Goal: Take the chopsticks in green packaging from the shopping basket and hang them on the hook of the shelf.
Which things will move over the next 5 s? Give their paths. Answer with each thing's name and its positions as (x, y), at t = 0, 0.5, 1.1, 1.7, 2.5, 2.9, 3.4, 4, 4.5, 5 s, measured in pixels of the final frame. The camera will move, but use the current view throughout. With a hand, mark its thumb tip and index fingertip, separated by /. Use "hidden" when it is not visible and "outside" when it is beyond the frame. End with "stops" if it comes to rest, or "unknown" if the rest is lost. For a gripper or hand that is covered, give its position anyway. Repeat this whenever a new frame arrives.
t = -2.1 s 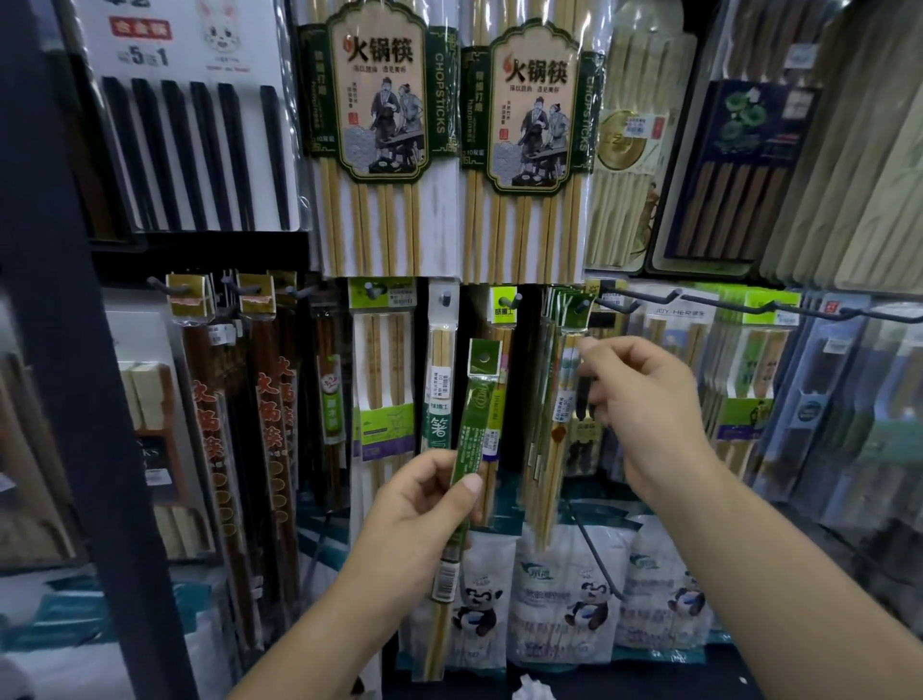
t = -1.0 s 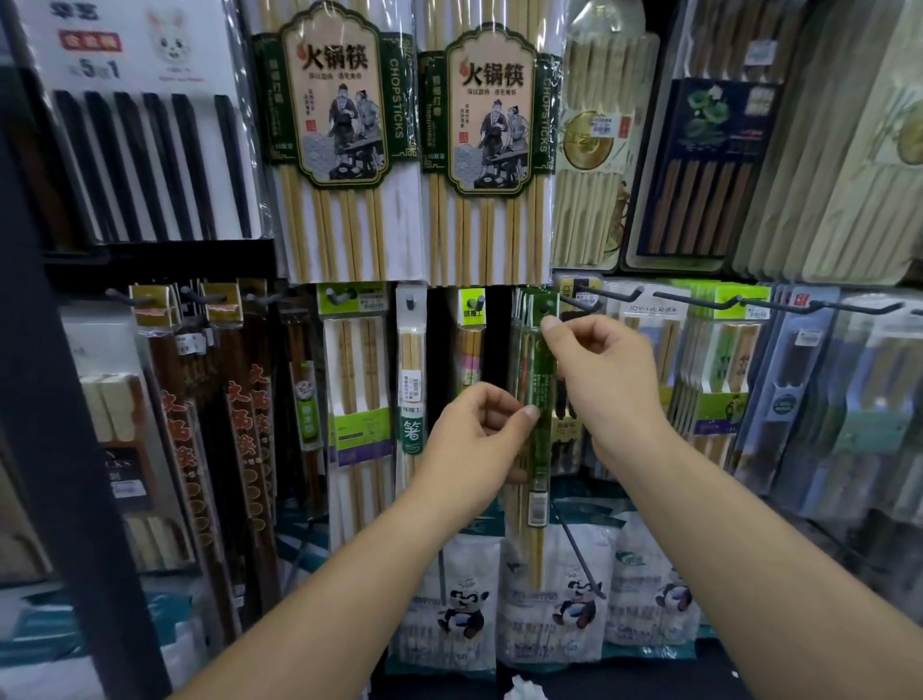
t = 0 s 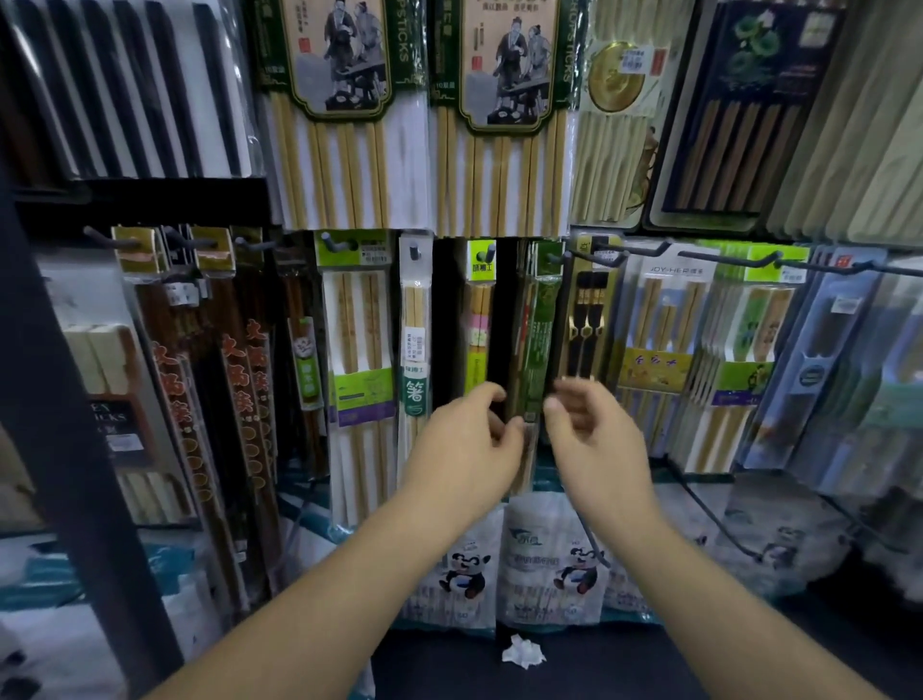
left hand: (517, 413)/(511, 387) outside outside outside outside outside outside outside outside outside
right hand: (546, 400)/(546, 379) outside outside outside outside outside outside outside outside outside

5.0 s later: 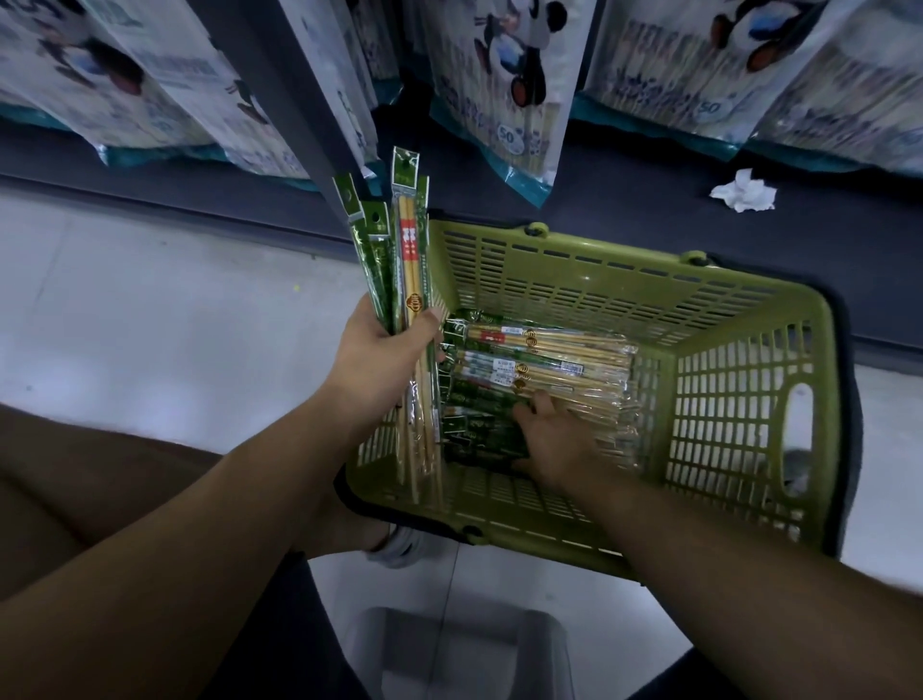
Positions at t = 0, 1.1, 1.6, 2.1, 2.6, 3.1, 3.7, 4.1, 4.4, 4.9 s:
green chopstick pack: hidden (506, 364) (552, 264) hidden hidden hidden hidden hidden hidden hidden
green chopstick pack with red label: (417, 320) (435, 324) (513, 217) hidden hidden hidden hidden hidden hidden hidden
green chopstick pack: (387, 325) (396, 320) (449, 224) hidden hidden hidden hidden hidden hidden hidden
left hand: (433, 305)/(422, 304) (461, 299)/(446, 300) (571, 186)/(556, 216) unknown
right hand: (515, 468)/(515, 409) (494, 373)/(505, 354) (567, 216)/(568, 238) unknown

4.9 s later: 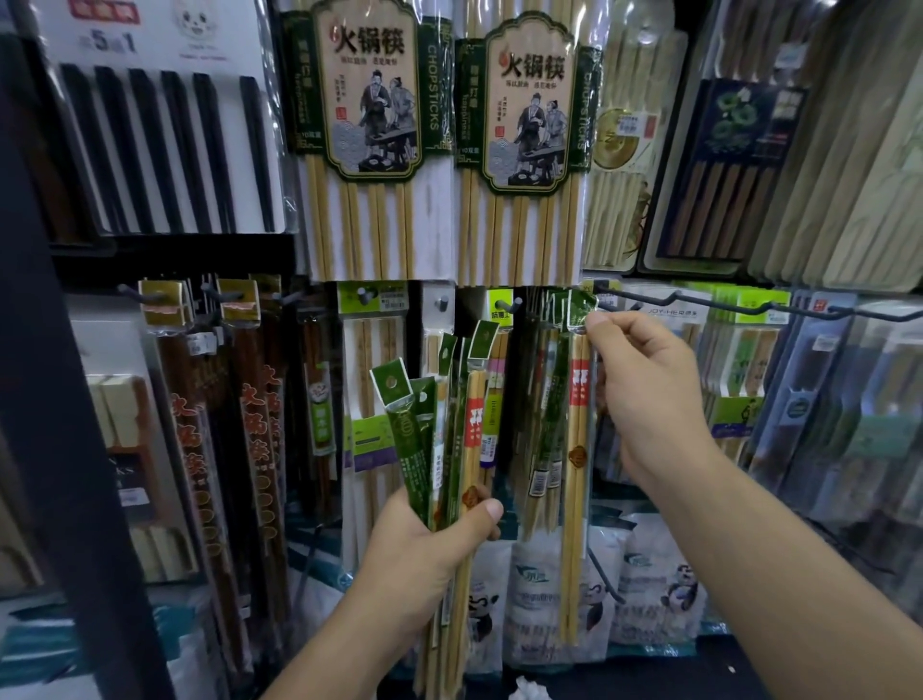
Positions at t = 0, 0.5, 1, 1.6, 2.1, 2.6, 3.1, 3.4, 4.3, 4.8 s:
green chopstick pack with red label: (575, 465) (577, 461) (557, 416) hidden hidden hidden hidden hidden hidden hidden
green chopstick pack with red label: (467, 498) (474, 501) (489, 507) (520, 495) (566, 455) (560, 423) hidden hidden hidden hidden
green chopstick pack: hidden hidden hidden (459, 513) (456, 517) (460, 517) (539, 463) (566, 444) (565, 429) hidden
green chopstick pack: hidden hidden hidden hidden hidden hidden hidden hidden (473, 528) (504, 512)
green chopstick pack with blue-white label: (436, 502) (442, 507) (456, 510) (438, 506) (432, 503) (434, 506) (428, 504) (434, 503) (440, 502) (423, 502)
left hand: (500, 499)/(488, 495) (497, 505)/(491, 501) (526, 516)/(502, 509) (490, 479)/(485, 506) (481, 481)/(482, 514) (490, 490)/(478, 476) (478, 483)/(479, 488) (485, 491)/(489, 494) (488, 487)/(480, 490) (470, 475)/(467, 468)
right hand: (590, 312)/(576, 328) (587, 312)/(571, 342) (524, 376)/(523, 384) (563, 345)/(549, 364) (590, 313)/(577, 341) (543, 370)/(542, 383) (574, 341)/(557, 347) (597, 308)/(580, 316) (541, 379)/(534, 395) (528, 384)/(522, 402)

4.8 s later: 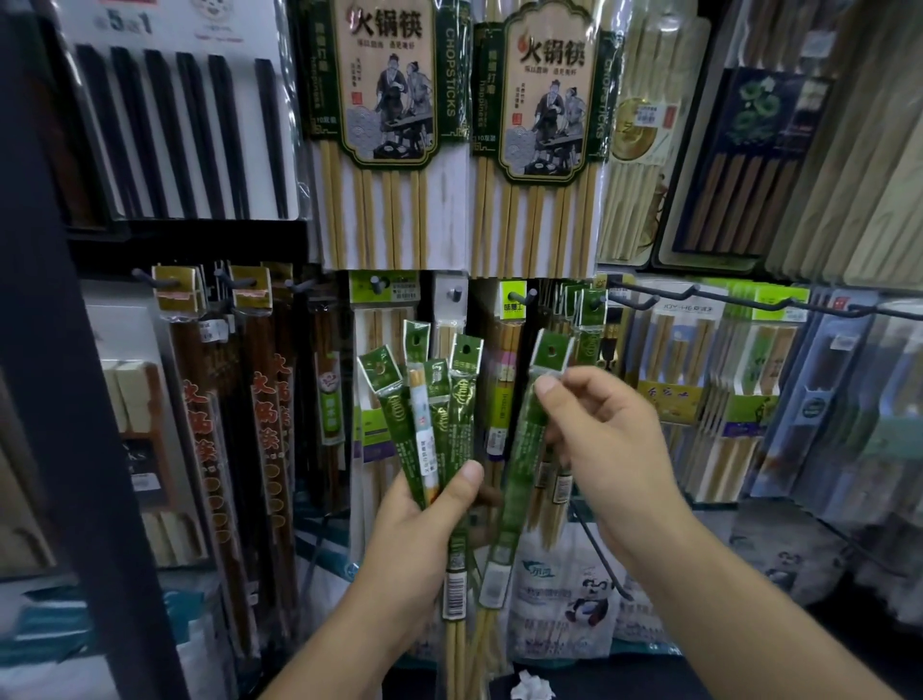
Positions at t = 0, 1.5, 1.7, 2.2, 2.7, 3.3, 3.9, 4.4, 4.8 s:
green chopstick pack: (515, 505) (572, 431) hidden hidden hidden hidden hidden hidden hidden
green chopstick pack: (459, 505) (470, 518) (480, 516) (589, 459) (589, 437) (553, 402) hidden hidden hidden
green chopstick pack: hidden (463, 536) (468, 537) (460, 532) (463, 534) (469, 534) (541, 456) (572, 441) (557, 423)
green chopstick pack with blue-white label: (433, 494) (444, 493) (452, 494) (437, 491) (442, 495) (449, 496) (448, 499) (456, 499) (467, 505)
green chopstick pack: (418, 498) (429, 499) (434, 501) (423, 499) (426, 501) (432, 500) (437, 503) (443, 499) (447, 502)
left hand: (481, 467)/(477, 460) (476, 463)/(485, 500) (483, 463)/(488, 486) (457, 456)/(474, 472) (464, 462)/(482, 479) (479, 465)/(492, 472) (473, 466)/(478, 490) (468, 469)/(443, 449) (478, 472)/(491, 479)
right hand: (541, 377)/(535, 395) (545, 374)/(539, 394) (516, 382)/(509, 406) (608, 306)/(593, 328) (595, 312)/(585, 343) (578, 322)/(588, 340) (580, 329)/(561, 348) (607, 300)/(593, 329) (602, 306)/(584, 329)

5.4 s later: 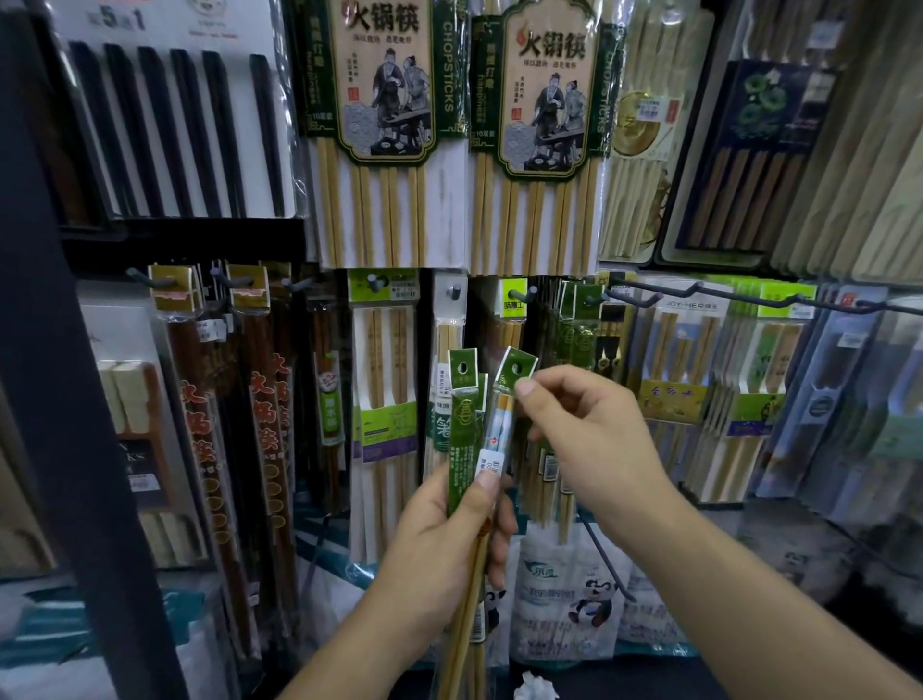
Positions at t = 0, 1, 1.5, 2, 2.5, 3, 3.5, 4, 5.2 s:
green chopstick pack with blue-white label: (482, 512) (578, 439) (574, 432) (564, 416) (567, 439) hidden hidden hidden hidden
green chopstick pack: hidden (473, 537) (475, 543) (482, 524) (537, 461) (579, 440) (582, 419) hidden hidden
green chopstick pack: (461, 505) (455, 513) (462, 514) (463, 510) (452, 511) (456, 512) (456, 519) (560, 459) (564, 414)
left hand: (495, 475)/(511, 491) (492, 478)/(495, 482) (486, 498)/(477, 465) (500, 482)/(516, 477) (482, 470)/(502, 437) (480, 466)/(502, 434) (469, 464)/(488, 485) (584, 412)/(592, 422) (601, 340)/(553, 310)
right hand: (519, 381)/(510, 395) (611, 297)/(602, 334) (612, 299)/(595, 329) (584, 346)/(575, 373) (584, 340)/(568, 362) (611, 300)/(599, 332) (606, 333)/(599, 359) (599, 312)/(586, 347) (602, 355)/(582, 328)

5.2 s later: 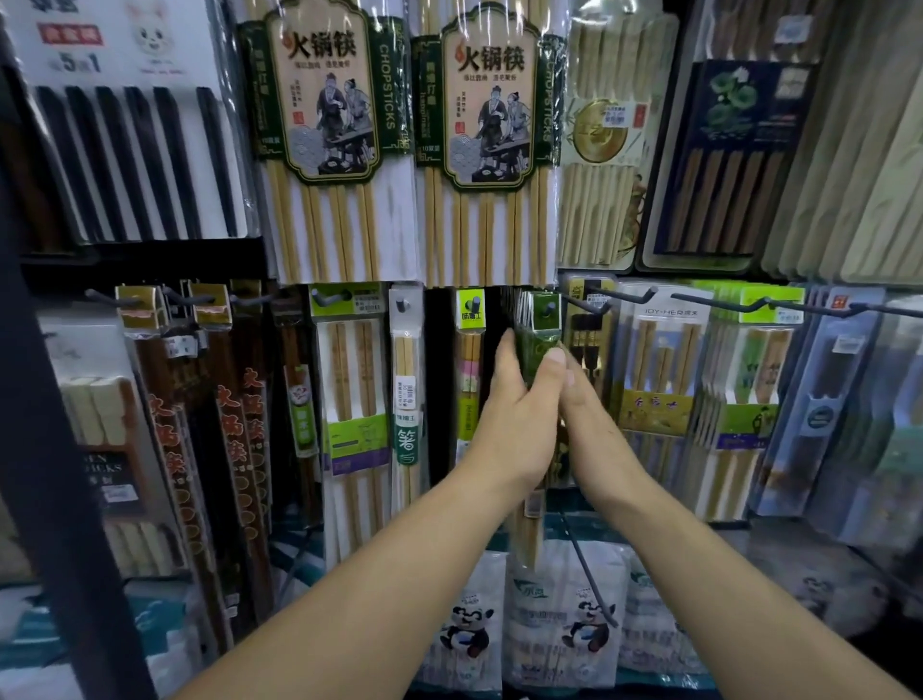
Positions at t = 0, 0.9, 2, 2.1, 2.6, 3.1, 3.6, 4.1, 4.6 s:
green chopstick pack: (538, 426) (512, 390) (514, 438) hidden hidden hidden hidden hidden hidden
left hand: (557, 349)/(517, 320) (522, 327)/(506, 328) outside outside outside outside outside outside outside
right hand: (559, 365)/(549, 337) (522, 351)/(515, 325) outside outside outside outside outside outside outside

